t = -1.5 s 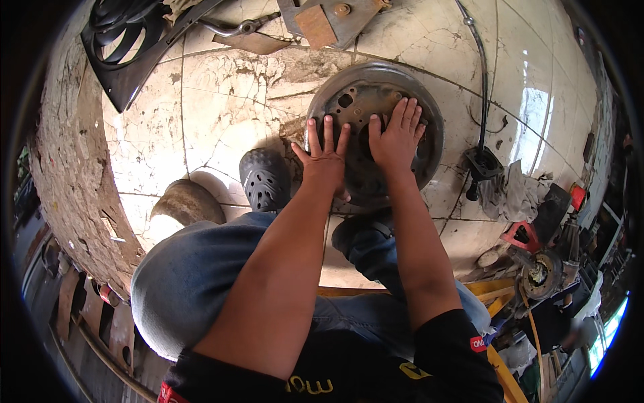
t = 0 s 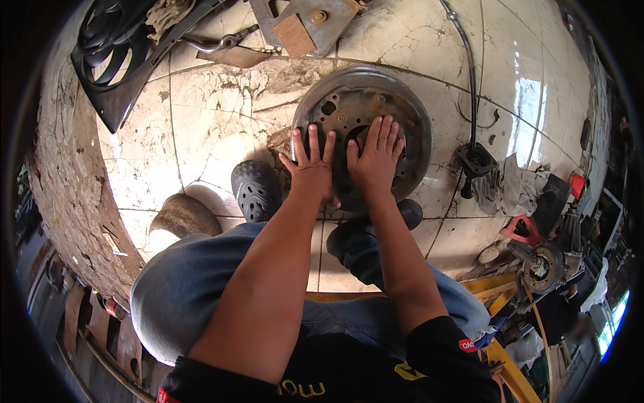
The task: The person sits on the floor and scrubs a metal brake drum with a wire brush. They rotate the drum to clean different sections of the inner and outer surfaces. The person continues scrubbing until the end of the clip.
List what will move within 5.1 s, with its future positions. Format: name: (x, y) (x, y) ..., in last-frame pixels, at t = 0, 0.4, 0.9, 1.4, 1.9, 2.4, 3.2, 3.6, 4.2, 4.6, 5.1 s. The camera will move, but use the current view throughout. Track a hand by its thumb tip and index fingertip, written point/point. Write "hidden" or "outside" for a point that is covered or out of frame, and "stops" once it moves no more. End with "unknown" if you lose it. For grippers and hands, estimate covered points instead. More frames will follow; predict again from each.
brown sandpaper piece: hidden hidden (370, 136) hidden hidden hidden (385, 118) (384, 123) (389, 141) (463, 180) (477, 232)

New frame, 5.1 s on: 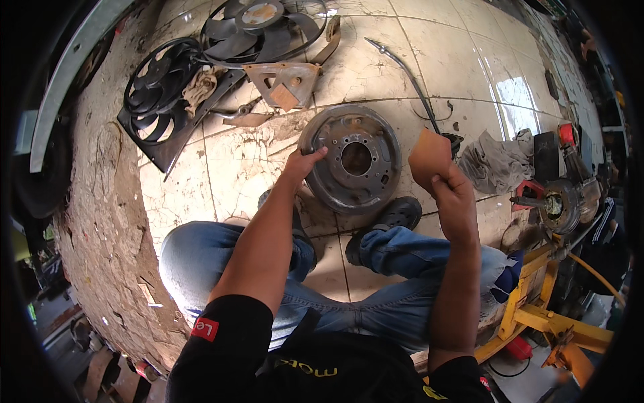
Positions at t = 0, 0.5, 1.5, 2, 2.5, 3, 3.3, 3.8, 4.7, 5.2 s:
round metal brake backing plate: (353, 157) (380, 150) (348, 171) (352, 173) (358, 172) (345, 173) (341, 169) (352, 173) (355, 177) (360, 176)
brown sandpaper piece: (431, 159) (467, 154) (377, 149) (354, 140) (366, 145) (353, 139) (350, 143) hidden hidden hidden
left hand: (324, 151)/(314, 149) (367, 131)/(358, 131) (327, 167)/(325, 137) (335, 182)/(349, 139) (339, 176)/(349, 144) (327, 134)/(322, 130) (326, 124)/(329, 130) (357, 133)/(346, 136) (358, 139)/(348, 142) (368, 141)/(359, 143)
right hand: (435, 177)/(427, 157) (468, 169)/(462, 150) (364, 161)/(358, 147) (354, 131)/(347, 125) (366, 140)/(357, 134) (356, 144)/(343, 131) (343, 152)/(342, 134) (363, 150)/(360, 135) (365, 146)/(348, 140) (377, 147)/(355, 139)

